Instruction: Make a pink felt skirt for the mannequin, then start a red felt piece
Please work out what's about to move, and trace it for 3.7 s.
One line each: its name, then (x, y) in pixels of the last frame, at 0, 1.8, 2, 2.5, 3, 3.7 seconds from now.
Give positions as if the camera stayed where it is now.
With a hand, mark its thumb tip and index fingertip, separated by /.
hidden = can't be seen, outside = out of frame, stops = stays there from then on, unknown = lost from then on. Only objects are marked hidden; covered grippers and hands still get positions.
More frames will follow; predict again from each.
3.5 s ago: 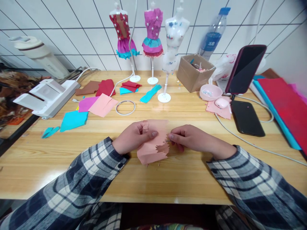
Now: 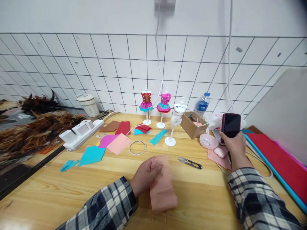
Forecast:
pink felt strip with zigzag edge: (162, 184) (186, 171) (191, 165) (183, 164) (228, 145) (184, 184)
right hand: (219, 133)/(235, 131) (199, 148)/(201, 149) (219, 143)/(220, 144) (212, 148)/(211, 148) (249, 147)/(253, 147) (187, 179)/(175, 169)

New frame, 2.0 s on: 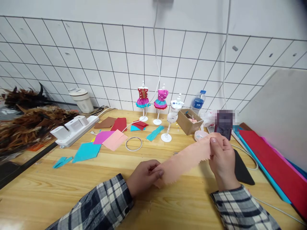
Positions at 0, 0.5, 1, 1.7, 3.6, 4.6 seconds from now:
pink felt strip with zigzag edge: (186, 160) (178, 159) (221, 141) (179, 177) (175, 157) (170, 155)
bare white mini mannequin on stand: (174, 113) (174, 113) (174, 113) (173, 114) (169, 132) (167, 130)
left hand: (164, 173)/(161, 176) (156, 158)/(153, 162) (156, 137)/(154, 130) (168, 132)/(168, 134) (162, 143)/(162, 139) (157, 138)/(159, 148)
right hand: (213, 139)/(213, 140) (206, 144)/(205, 144) (239, 143)/(243, 142) (182, 173)/(170, 165) (170, 142)/(175, 138) (169, 141)/(174, 139)

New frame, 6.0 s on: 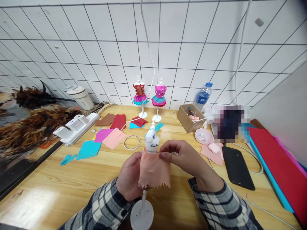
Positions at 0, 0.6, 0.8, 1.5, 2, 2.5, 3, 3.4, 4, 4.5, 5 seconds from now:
pink felt strip with zigzag edge: (155, 170) (158, 176) (154, 177) (157, 166) (157, 167) (157, 168) (155, 170) (157, 172) (157, 179) (150, 183) (153, 182)
bare white mini mannequin on stand: (152, 148) (154, 158) (152, 156) (148, 143) (152, 145) (151, 146) (152, 148) (154, 150) (153, 155) (148, 158) (149, 155)
left hand: (150, 154)/(161, 153) (150, 158)/(156, 162) (151, 157)/(160, 161) (147, 147)/(150, 137) (146, 147)/(152, 139) (146, 146)/(151, 138) (150, 147)/(160, 148) (152, 152)/(152, 143) (158, 162)/(157, 149) (149, 164)/(156, 146) (139, 150)/(150, 143)
right hand: (159, 156)/(159, 156) (160, 162)/(161, 158) (162, 166)/(161, 163) (151, 155)/(154, 152) (156, 154)/(159, 156) (156, 153)/(157, 157) (156, 156)/(157, 157) (156, 157)/(160, 160) (156, 162)/(160, 163) (154, 170)/(155, 170) (153, 170)/(154, 173)

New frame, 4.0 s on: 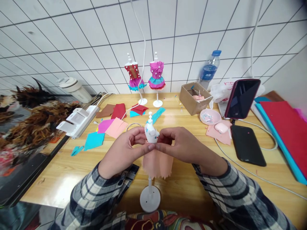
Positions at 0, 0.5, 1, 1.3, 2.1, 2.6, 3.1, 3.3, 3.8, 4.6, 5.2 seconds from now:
pink felt strip with zigzag edge: (157, 164) (150, 168) (152, 167) (153, 168) (153, 168) (151, 169) (154, 169) (155, 171) (163, 167) (154, 156) (154, 158)
bare white mini mannequin on stand: (152, 141) (146, 143) (148, 141) (144, 138) (137, 144) (136, 149) (139, 150) (138, 150) (147, 143) (141, 137) (144, 140)
left hand: (157, 147)/(156, 134) (146, 150)/(154, 131) (135, 137)/(148, 128) (142, 139)/(153, 129) (138, 150)/(149, 135) (133, 160)/(147, 146) (133, 160)/(148, 140) (132, 156)/(144, 148) (143, 142)/(153, 139) (146, 142)/(148, 128) (146, 145)/(150, 131)
right hand: (155, 147)/(160, 148) (153, 156)/(155, 155) (152, 156)/(154, 158) (154, 159)/(155, 163) (152, 156)/(155, 161) (151, 155)/(155, 158) (150, 158)/(155, 159) (150, 159)/(153, 160) (154, 148)/(154, 146) (157, 138)/(164, 141) (155, 140)/(161, 141)

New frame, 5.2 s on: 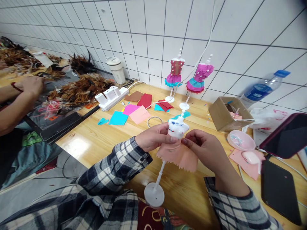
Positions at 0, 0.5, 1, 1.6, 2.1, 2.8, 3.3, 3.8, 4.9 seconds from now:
pink felt strip with zigzag edge: (178, 156) (181, 158) (184, 158) (187, 163) (186, 163) (192, 175) (194, 175) (189, 127) (176, 126)
bare white mini mannequin on stand: (176, 135) (178, 136) (176, 134) (181, 139) (176, 137) (174, 142) (176, 142) (161, 142) (176, 134)
left hand: (178, 141)/(183, 130) (175, 140)/(182, 131) (175, 140)/(180, 132) (178, 142)/(188, 132) (177, 147)/(185, 130) (181, 160)/(186, 135) (175, 158)/(186, 139) (167, 142)/(171, 142) (164, 126)/(165, 118)
right hand: (182, 139)/(185, 143) (181, 142)/(181, 141) (186, 141)/(188, 143) (183, 144)/(185, 145) (180, 146)/(182, 144) (180, 153)/(178, 154) (186, 153)/(187, 155) (222, 132)/(227, 131) (176, 146)/(184, 132)

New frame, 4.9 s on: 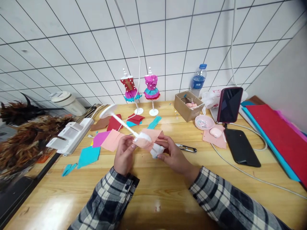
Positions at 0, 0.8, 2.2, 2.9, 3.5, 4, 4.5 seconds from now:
pink felt strip with zigzag edge: (149, 139) (150, 143) (148, 154) (153, 165) (188, 160) (207, 170) (181, 179)
bare white mini mannequin on stand: (152, 146) (152, 153) (147, 143) (147, 152) (140, 135) (149, 147) (147, 140)
left hand: (136, 145)/(136, 135) (145, 148)/(143, 143) (132, 140)/(143, 137) (125, 140)/(143, 144) (142, 156)/(142, 138) (151, 164)/(152, 146) (154, 160)/(151, 144)
right hand: (156, 157)/(159, 139) (159, 154)/(154, 149) (175, 148)/(171, 139) (163, 160)/(159, 163) (196, 136)/(194, 144) (199, 132)/(193, 141) (159, 160)/(162, 159)

